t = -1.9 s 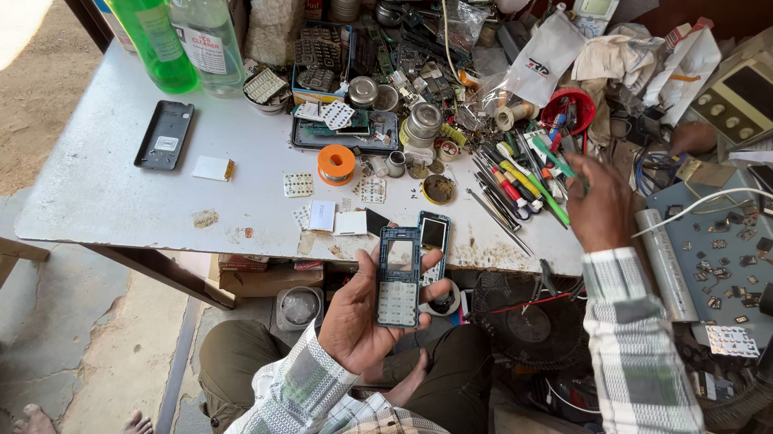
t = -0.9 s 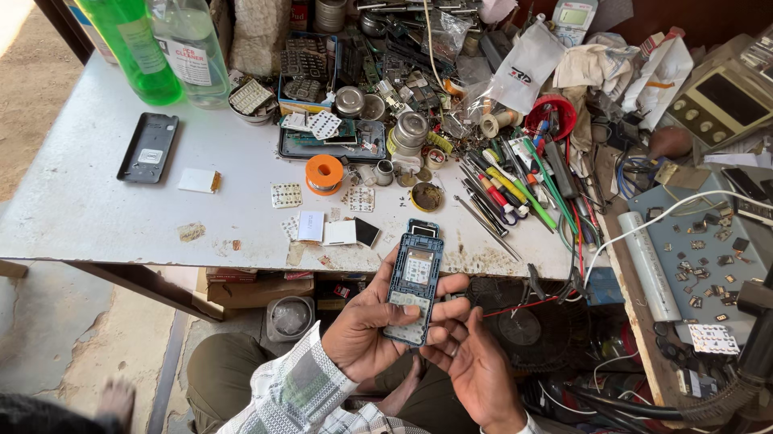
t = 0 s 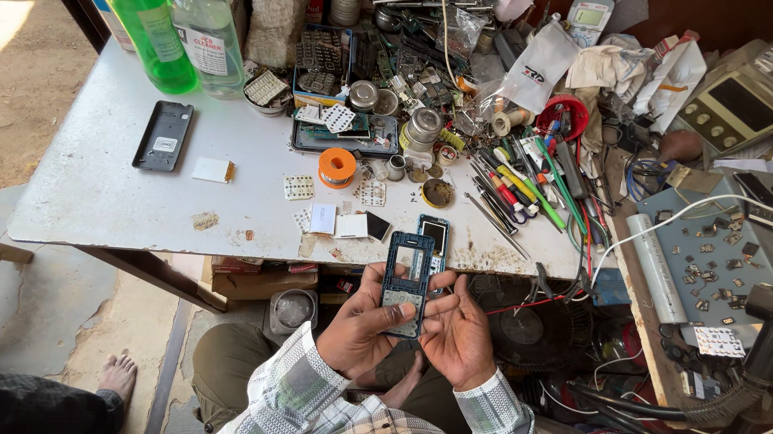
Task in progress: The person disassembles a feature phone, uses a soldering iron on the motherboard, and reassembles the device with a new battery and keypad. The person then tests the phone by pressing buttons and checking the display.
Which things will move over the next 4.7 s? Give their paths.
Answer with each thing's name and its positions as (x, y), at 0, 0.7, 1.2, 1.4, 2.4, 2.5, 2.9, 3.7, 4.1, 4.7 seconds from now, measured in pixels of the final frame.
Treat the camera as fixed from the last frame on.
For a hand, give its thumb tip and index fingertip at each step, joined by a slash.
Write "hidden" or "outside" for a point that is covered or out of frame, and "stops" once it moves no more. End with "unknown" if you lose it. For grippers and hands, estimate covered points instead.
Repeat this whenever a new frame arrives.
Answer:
dark phone front housing with keypad: (405, 285) (342, 273) (357, 288) (366, 298) (271, 212) stops
blue phone body with screen: (431, 250) (430, 256) (451, 320) (459, 341) (443, 281) (438, 276) (435, 256) stops
white cloth with blue stripe: (611, 68) (611, 68) (611, 68) (611, 68) (611, 68) (611, 68) (611, 68) (621, 63) (731, 13) (358, 357)
left hand: (405, 308)/(402, 272) (338, 279)/(333, 228) (322, 275)/(356, 255) (331, 281)/(375, 264) (281, 238)/(262, 192) (268, 231)/(239, 175) (269, 230)/(249, 181) (405, 319)/(367, 284) (429, 334)/(371, 300) (314, 404)/(332, 357)
right hand: (468, 277)/(443, 275) (453, 278)/(418, 269) (484, 349)/(443, 331) (496, 371)/(447, 342) (466, 305)/(429, 294) (460, 300)/(426, 287) (455, 281)/(416, 271) (670, 25)/(696, 5) outside (381, 365)/(390, 356)

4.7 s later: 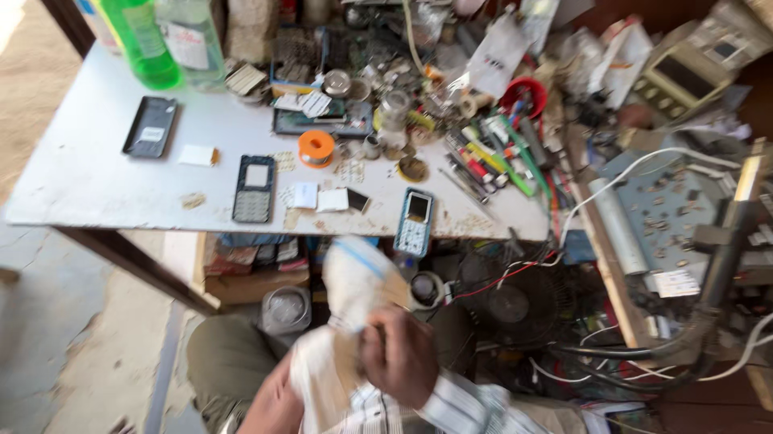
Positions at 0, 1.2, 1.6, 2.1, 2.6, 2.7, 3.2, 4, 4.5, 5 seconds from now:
blue phone body with screen: (414, 222) (414, 222) (414, 222) (414, 222) (408, 248) (410, 248) (402, 249) stops
white cloth with blue stripe: (348, 328) (344, 313) (412, 326) (447, 297) (448, 275) (449, 262) (432, 251) (435, 252) (425, 248) (436, 246)
left hand: (308, 378)/(324, 337) (344, 262)/(356, 257) (402, 328)/(399, 304) (406, 239)/(366, 240) (405, 265)/(376, 251) (411, 260)/(391, 249) (406, 258)/(395, 251) (404, 254)/(378, 244) stops
right hand: (370, 331)/(377, 321) (371, 303)/(360, 293) (466, 314)/(438, 292) (475, 255)/(471, 240) (452, 244)/(441, 231) (459, 244)/(444, 235) (435, 267)/(431, 245) (443, 257)/(427, 248) (444, 252)/(429, 246) (440, 257)/(434, 245)

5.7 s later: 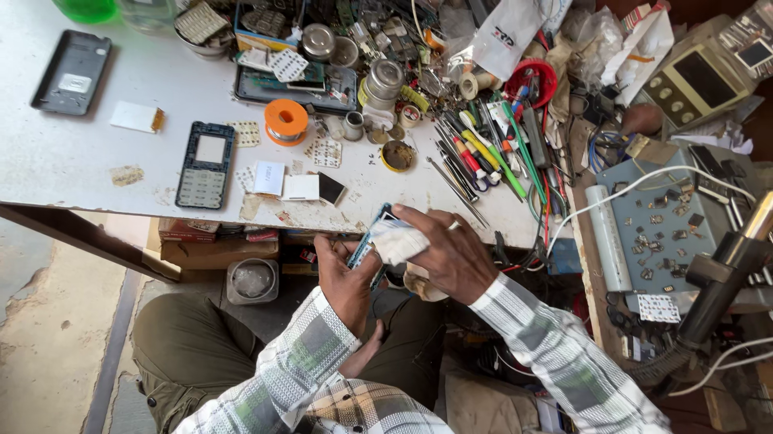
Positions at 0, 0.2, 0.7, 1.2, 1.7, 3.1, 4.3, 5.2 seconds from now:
dark phone front housing with keypad: (205, 166) (205, 166) (205, 166) (205, 166) (205, 166) (205, 166) (209, 162) (304, 306)
blue phone body with screen: (376, 245) (376, 245) (378, 245) (377, 243) (377, 243) (389, 243) (397, 244) (344, 294)
white cloth with blue stripe: (405, 247) (415, 242) (420, 258) (410, 249) (415, 261) (557, 151) stops
left hand: (379, 246)/(350, 235) (380, 245)/(350, 238) (379, 245)/(350, 239) (379, 244)/(351, 234) (381, 243)/(350, 229) (383, 251)/(339, 226) (216, 183)/(162, 117) (270, 289)/(312, 274)
right hand: (412, 266)/(408, 254) (415, 261)/(413, 238) (418, 261)/(409, 247) (414, 257)/(407, 249) (414, 260)/(415, 249) (462, 241)/(456, 210) (421, 268)/(403, 242) (372, 316)/(357, 290)

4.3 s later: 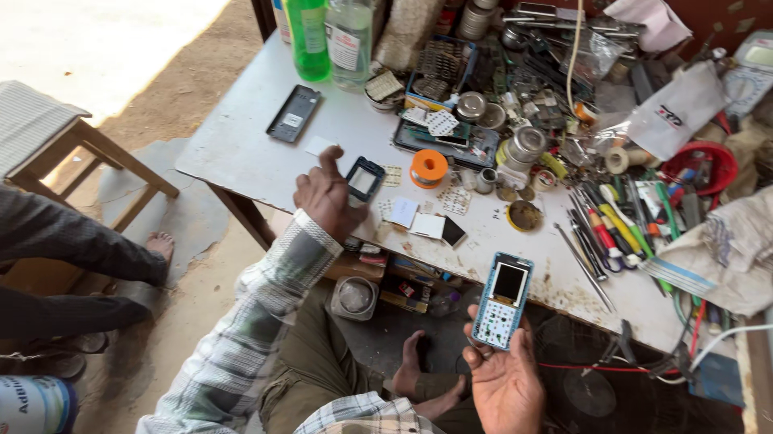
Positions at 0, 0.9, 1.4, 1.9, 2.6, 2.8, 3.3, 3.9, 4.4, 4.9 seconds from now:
dark phone front housing with keypad: (358, 189) (402, 332) (406, 338) (408, 333) (417, 331) (420, 331) (442, 354) (428, 336) (414, 320) (413, 317)
blue phone body with screen: (502, 301) (438, 334) (421, 336) (415, 332) (424, 331) (424, 331) (444, 356) (428, 338) (414, 322) (413, 318)
left hand: (356, 207)/(335, 150) (377, 308)/(416, 306) (397, 321)/(412, 299) (402, 325)/(415, 299) (414, 330)/(423, 293) (421, 330)/(417, 294) (426, 374)/(448, 337) (422, 345)/(431, 320) (388, 318)/(398, 295) (390, 312)/(394, 285)
right hand: (524, 334)/(509, 302) (462, 365)/(452, 335) (431, 369)/(431, 339) (411, 374)/(425, 336) (415, 377)/(432, 337) (414, 375)/(426, 341) (456, 365)/(466, 342) (449, 352)/(454, 334) (444, 347)/(452, 336) (436, 353)/(444, 327)

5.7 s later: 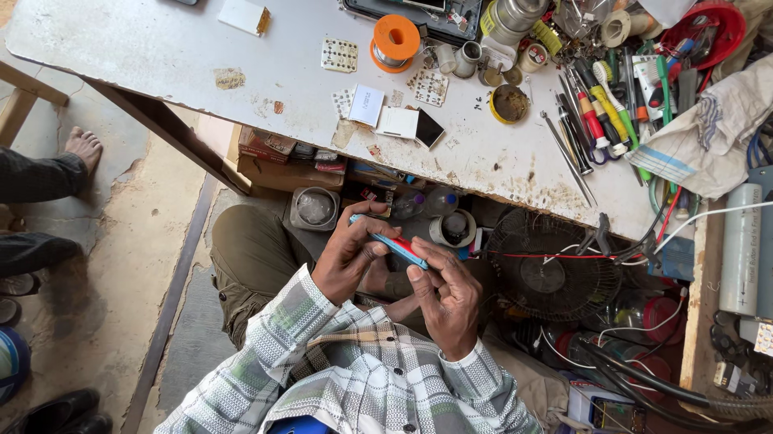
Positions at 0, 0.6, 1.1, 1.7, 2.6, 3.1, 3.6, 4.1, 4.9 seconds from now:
dark phone front housing with keypad: (389, 242) (395, 250) (403, 249) (413, 268) (467, 171) (509, 116) (503, 116) stops
blue phone body with screen: (389, 241) (395, 247) (403, 247) (413, 266) (468, 169) (510, 112) (504, 113) stops
left hand: (386, 247)/(390, 234) (383, 250)/(386, 211) (393, 260)/(386, 204) (404, 273)/(401, 211) (455, 180)/(452, 112) (491, 119)/(493, 67) (486, 123)/(488, 70) stops
right hand: (413, 270)/(415, 247) (411, 264)/(413, 248) (427, 246)/(421, 241) (409, 244)/(409, 231) (477, 197)/(472, 179) (501, 145)/(515, 112) (488, 146)/(508, 113) (497, 142)/(512, 107) (506, 144)/(514, 110)

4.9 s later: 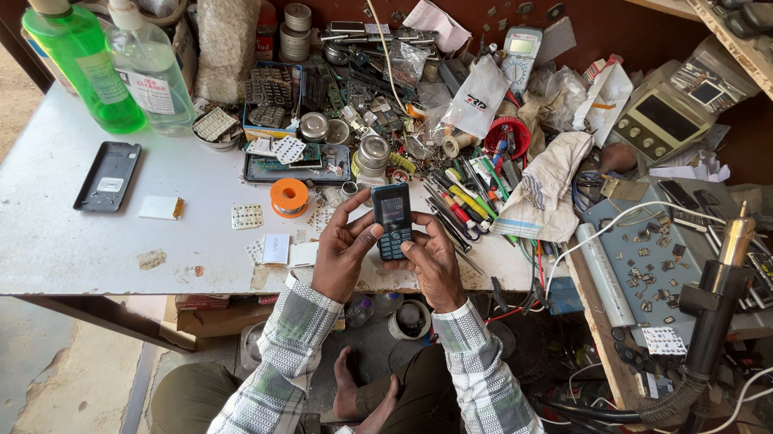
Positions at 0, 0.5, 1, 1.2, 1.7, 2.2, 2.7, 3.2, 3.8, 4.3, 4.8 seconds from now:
right hand: (404, 243)/(403, 215) (392, 251)/(402, 213) (397, 247)/(399, 213) (400, 247)/(400, 213) (404, 245)/(401, 213) (390, 252)/(400, 210) (395, 250)/(398, 210) (403, 248)/(398, 213) (385, 254)/(395, 210) (394, 253)/(396, 210) (401, 252)/(396, 212)

